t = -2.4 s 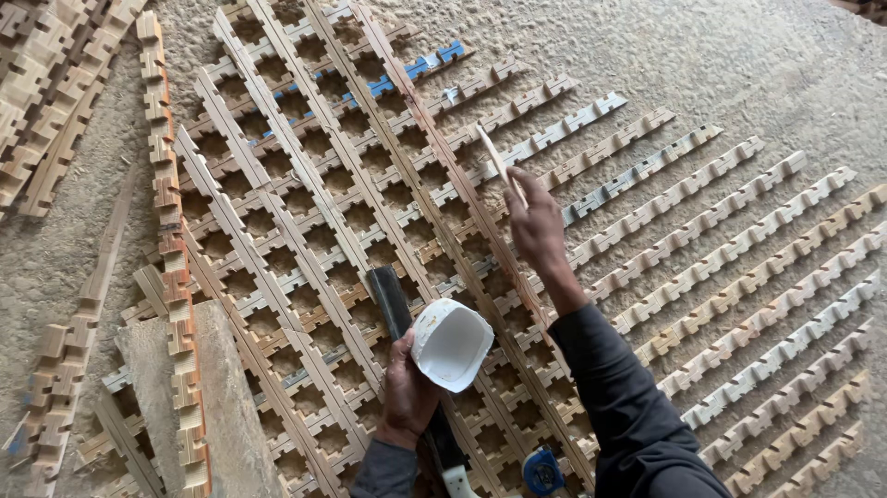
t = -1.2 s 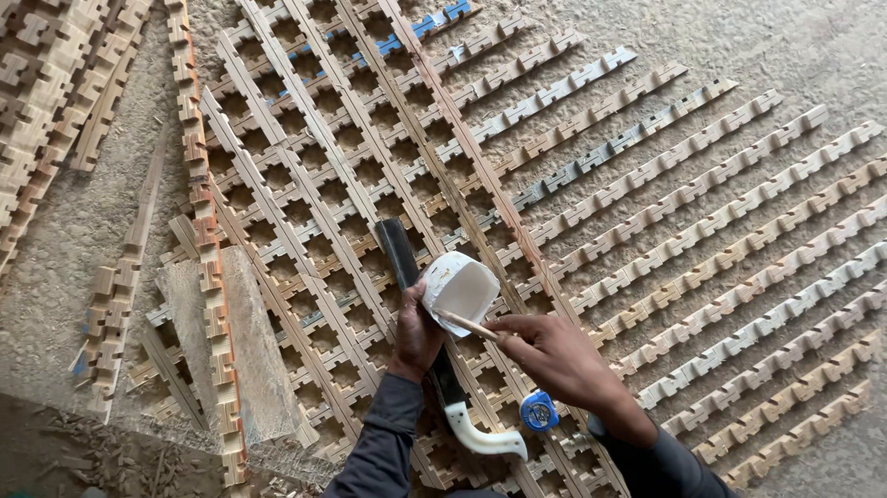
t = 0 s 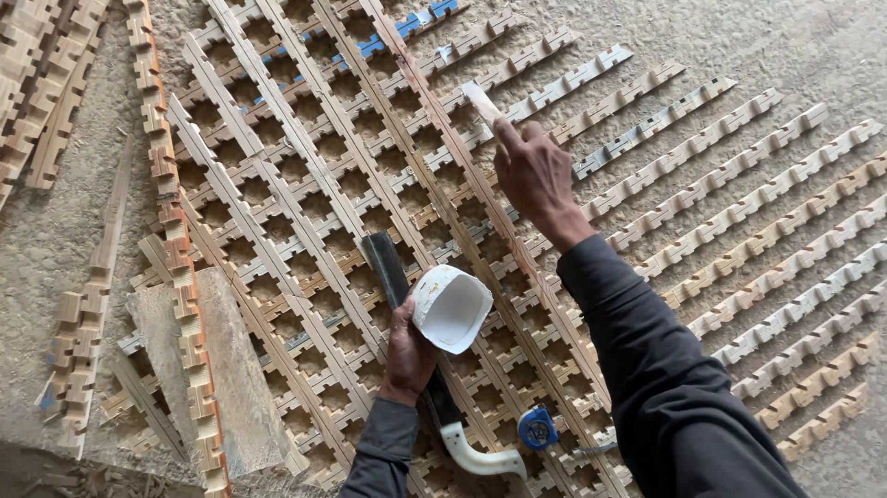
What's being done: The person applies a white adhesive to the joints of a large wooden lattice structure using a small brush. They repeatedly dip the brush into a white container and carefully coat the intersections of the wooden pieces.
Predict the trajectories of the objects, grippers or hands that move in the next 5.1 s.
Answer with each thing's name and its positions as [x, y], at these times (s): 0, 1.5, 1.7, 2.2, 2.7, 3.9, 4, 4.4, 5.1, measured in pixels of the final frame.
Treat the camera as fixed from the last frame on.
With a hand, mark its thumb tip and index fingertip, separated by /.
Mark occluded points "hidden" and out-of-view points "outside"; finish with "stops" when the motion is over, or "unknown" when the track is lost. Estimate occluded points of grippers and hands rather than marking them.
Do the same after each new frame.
white plastic glue container: [452, 308] [448, 309] [449, 310] [483, 351] [482, 351] [449, 349] stops
flat wooden glue applicator stick: [492, 116] [571, 121] [571, 203] [529, 408] [540, 407] [523, 202] [535, 206] [567, 239] [577, 270]
left hand: [409, 294]/[425, 268] [407, 296]/[423, 269] [407, 300]/[427, 269] [437, 336]/[467, 301] [444, 334]/[465, 310] [409, 331]/[435, 313] stops
right hand: [507, 150]/[499, 127] [582, 169]/[574, 145] [581, 254]/[587, 214] [557, 434]/[539, 410] [592, 423]/[554, 400] [539, 225]/[532, 205] [560, 240]/[550, 215] [575, 267]/[570, 241] [593, 311]/[591, 279]

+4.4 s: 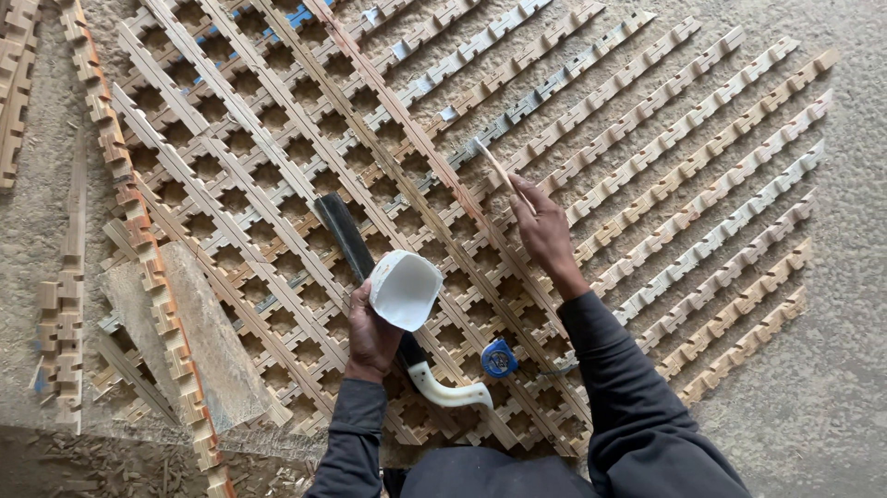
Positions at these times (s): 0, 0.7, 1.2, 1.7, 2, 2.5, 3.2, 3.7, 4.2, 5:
white plastic glue container: [405, 290] [405, 291] [404, 291] [403, 290] [403, 290] [403, 290] [402, 291] [458, 335] [521, 390] [454, 386]
flat wooden glue applicator stick: [504, 176] [513, 201] [517, 206] [549, 183] [516, 166] [512, 158] [526, 156] [519, 375] [564, 466] [561, 250]
left hand: [364, 277]/[392, 263] [366, 278]/[391, 262] [365, 278]/[392, 263] [365, 279]/[390, 261] [364, 279]/[390, 263] [364, 280]/[389, 262] [363, 279]/[391, 262] [418, 320]/[443, 304] [490, 373]/[505, 339] [416, 375]/[440, 352]
right hand: [514, 200]/[508, 178] [530, 236]/[528, 209] [533, 240]/[529, 214] [570, 215]/[554, 197] [535, 200]/[523, 179] [540, 184]/[529, 152] [572, 185]/[539, 160] [585, 405]/[555, 381] [598, 491]/[570, 479] [576, 276]/[570, 252]

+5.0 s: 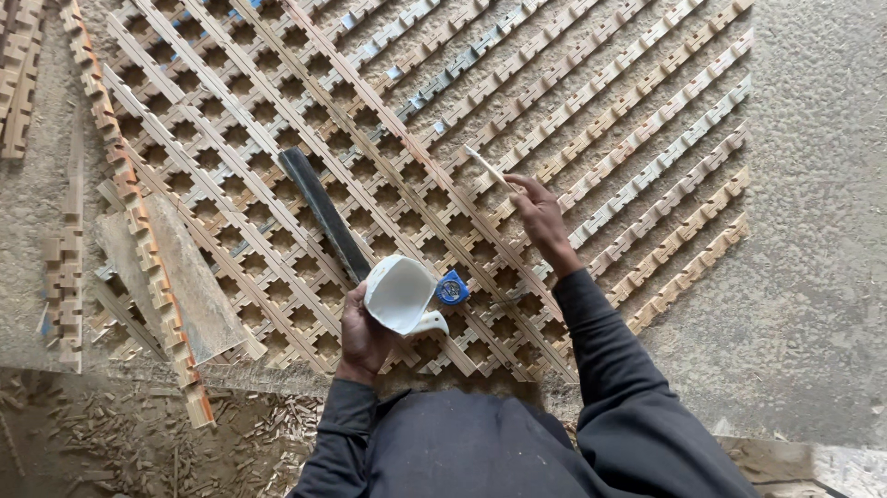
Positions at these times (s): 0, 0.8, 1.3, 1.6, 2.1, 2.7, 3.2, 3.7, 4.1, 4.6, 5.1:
white plastic glue container: [399, 293] [406, 294] [417, 293] [435, 296] [433, 289] [399, 293] [407, 294] [405, 298] [414, 300] [412, 303] [421, 304]
flat wooden glue applicator stick: [495, 173] [480, 185] [484, 304] [480, 342] [467, 350] [521, 213] [510, 194] [532, 221] [539, 229] [542, 235] [537, 221]
left hand: [362, 280]/[386, 266] [372, 280]/[400, 266] [383, 280]/[409, 268] [400, 282]/[418, 261] [394, 286]/[410, 254] [367, 288]/[389, 269] [375, 291]/[397, 269] [376, 293]/[396, 270] [386, 293]/[405, 273] [381, 297]/[404, 277] [391, 295]/[412, 278]
right hand: [510, 195]/[503, 174] [489, 222]/[487, 196] [525, 315]/[498, 304] [504, 355]/[484, 344] [487, 358]/[458, 341] [545, 245]/[538, 225] [531, 219]/[519, 201] [555, 250]/[546, 229] [557, 256]/[547, 236] [555, 262]/[550, 238] [564, 251]/[550, 237]

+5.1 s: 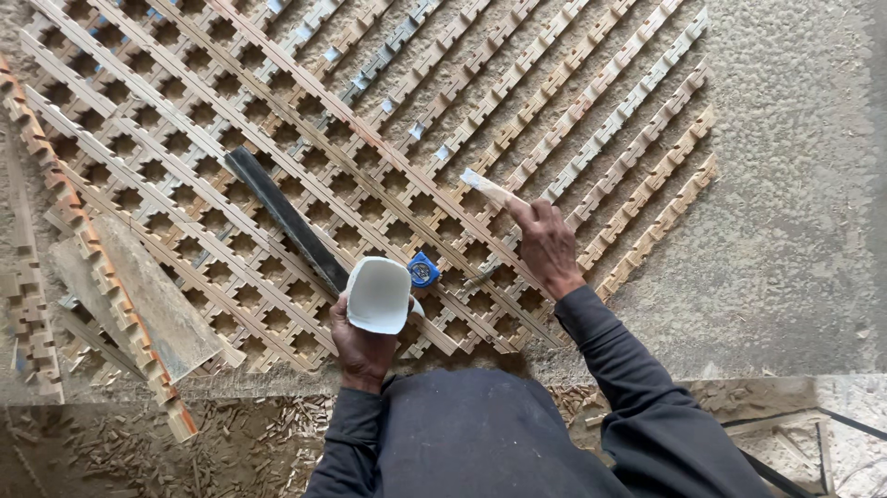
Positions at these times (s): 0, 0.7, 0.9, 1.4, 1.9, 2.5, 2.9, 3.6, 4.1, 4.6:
white plastic glue container: [378, 295] [386, 295] [389, 293] [420, 296] [437, 303] [415, 302] [407, 306] [413, 310] [415, 315] [424, 318]
flat wooden glue applicator stick: [496, 194] [501, 180] [523, 168] [458, 321] [459, 327] [539, 237] [536, 224] [566, 253] [551, 273] [585, 278]
left hand: [345, 290]/[367, 270] [351, 293]/[373, 271] [357, 294]/[378, 270] [379, 285]/[400, 259] [400, 288]/[417, 262] [382, 294]/[407, 276] [374, 298]/[400, 279] [380, 300]/[403, 283] [382, 304]/[405, 287] [395, 307]/[417, 293]
right hand: [527, 220]/[511, 208] [542, 204]/[515, 190] [556, 201]/[536, 183] [488, 331]/[470, 321] [486, 326]/[464, 331] [572, 257]/[559, 241] [556, 247]/[544, 227] [582, 276]/[576, 255] [577, 303]/[563, 276] [603, 314]/[590, 284]

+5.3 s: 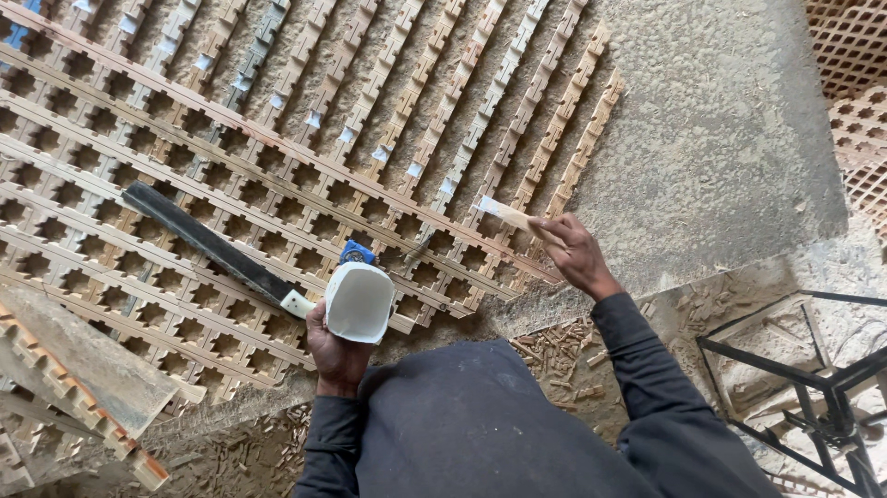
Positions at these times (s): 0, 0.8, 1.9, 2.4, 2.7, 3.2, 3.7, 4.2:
white plastic glue container: [359, 303] [363, 303] [372, 301] [397, 296] [404, 299] stops
flat wooden glue applicator stick: [520, 220] [513, 195] [522, 197] [441, 308] [423, 313] [501, 272] [553, 233] [545, 245]
left hand: [324, 301]/[347, 279] [328, 299]/[352, 277] [339, 299]/[363, 279] [359, 288]/[381, 267] [365, 286]/[385, 260] [366, 287]/[384, 266] stops
right hand: [548, 244]/[530, 223] [549, 214]/[526, 202] [556, 203]/[553, 198] [473, 313]/[473, 311] [444, 324]/[460, 325] [545, 281]/[525, 267] [572, 254]/[566, 245] [563, 264]/[558, 251]

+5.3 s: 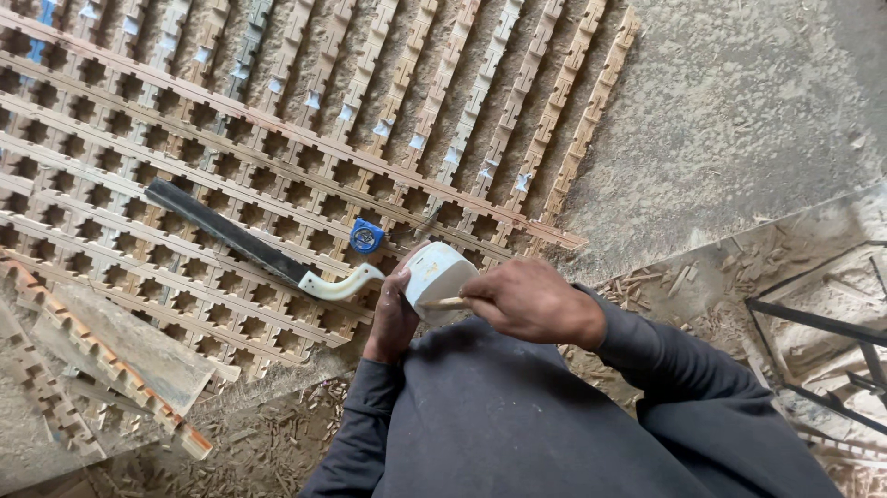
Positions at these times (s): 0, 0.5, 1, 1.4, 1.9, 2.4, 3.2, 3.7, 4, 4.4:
white plastic glue container: [439, 281] [427, 281] [432, 283] [432, 283] [429, 283] [411, 267] [386, 243] [288, 225] [265, 222] [256, 222]
flat wooden glue applicator stick: [455, 303] [575, 218] [603, 211] [601, 224] [608, 201] [483, 258] [379, 263] [218, 46] outside outside
left hand: [408, 270]/[423, 240] [392, 267]/[406, 242] [396, 269]/[413, 245] [397, 270]/[413, 245] [394, 268]/[411, 245] [371, 252]/[393, 233] [352, 235]/[370, 209] [246, 225]/[267, 199] [218, 230]/[242, 199] [208, 232]/[240, 201]
right hand: [471, 301]/[459, 304] [612, 226]/[594, 212] [619, 230]/[616, 212] [622, 239]/[614, 223] [631, 214]/[621, 204] [524, 271]/[519, 267] [393, 253]/[398, 264] [244, 38]/[248, 54] outside outside

